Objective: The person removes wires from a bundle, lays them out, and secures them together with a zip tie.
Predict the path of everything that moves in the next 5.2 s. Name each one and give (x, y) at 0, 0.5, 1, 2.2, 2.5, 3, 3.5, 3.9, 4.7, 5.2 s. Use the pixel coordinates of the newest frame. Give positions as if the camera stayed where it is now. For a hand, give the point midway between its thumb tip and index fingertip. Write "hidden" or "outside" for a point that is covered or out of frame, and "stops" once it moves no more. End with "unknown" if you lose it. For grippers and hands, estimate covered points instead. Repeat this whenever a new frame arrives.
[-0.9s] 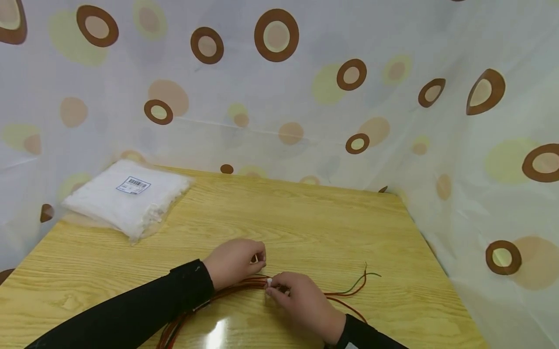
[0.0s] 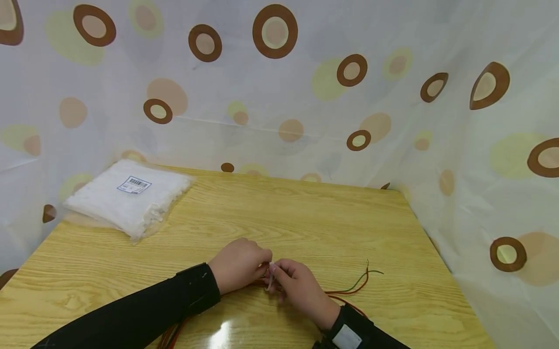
right hand: (274, 266) (273, 268) (274, 269) (276, 268) (276, 268) (277, 265) (279, 264) (279, 263) (283, 262) (290, 257)

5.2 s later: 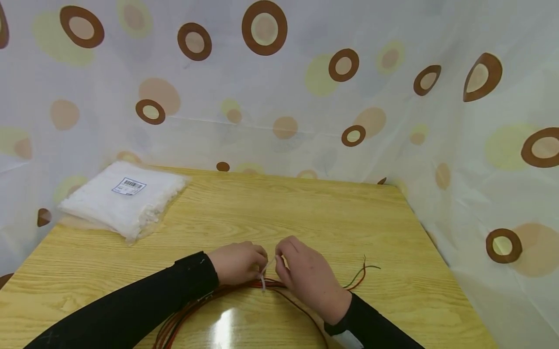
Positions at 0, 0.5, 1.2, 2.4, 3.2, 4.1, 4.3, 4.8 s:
white zip tie: (266, 269) (269, 262) (266, 252) (258, 246) (260, 244) (262, 247) (269, 247) (268, 246)
left hand: (268, 271) (265, 274) (263, 262) (268, 262) (267, 261) (270, 266) (272, 263) (241, 282)
right hand: (285, 254) (288, 248) (287, 233) (296, 281) (301, 289) (306, 289) (305, 289) (320, 304)

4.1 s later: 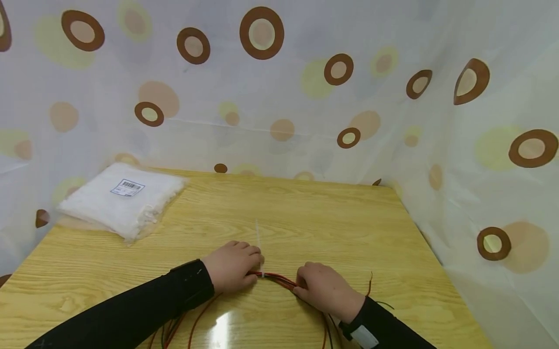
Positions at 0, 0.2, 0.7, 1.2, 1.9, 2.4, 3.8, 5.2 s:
left hand: (267, 265) (269, 263) (238, 281) (221, 293) (214, 281) (209, 275) (206, 282) unknown
right hand: (303, 288) (302, 288) (316, 302) (335, 312) (338, 289) (339, 286) (333, 296) unknown

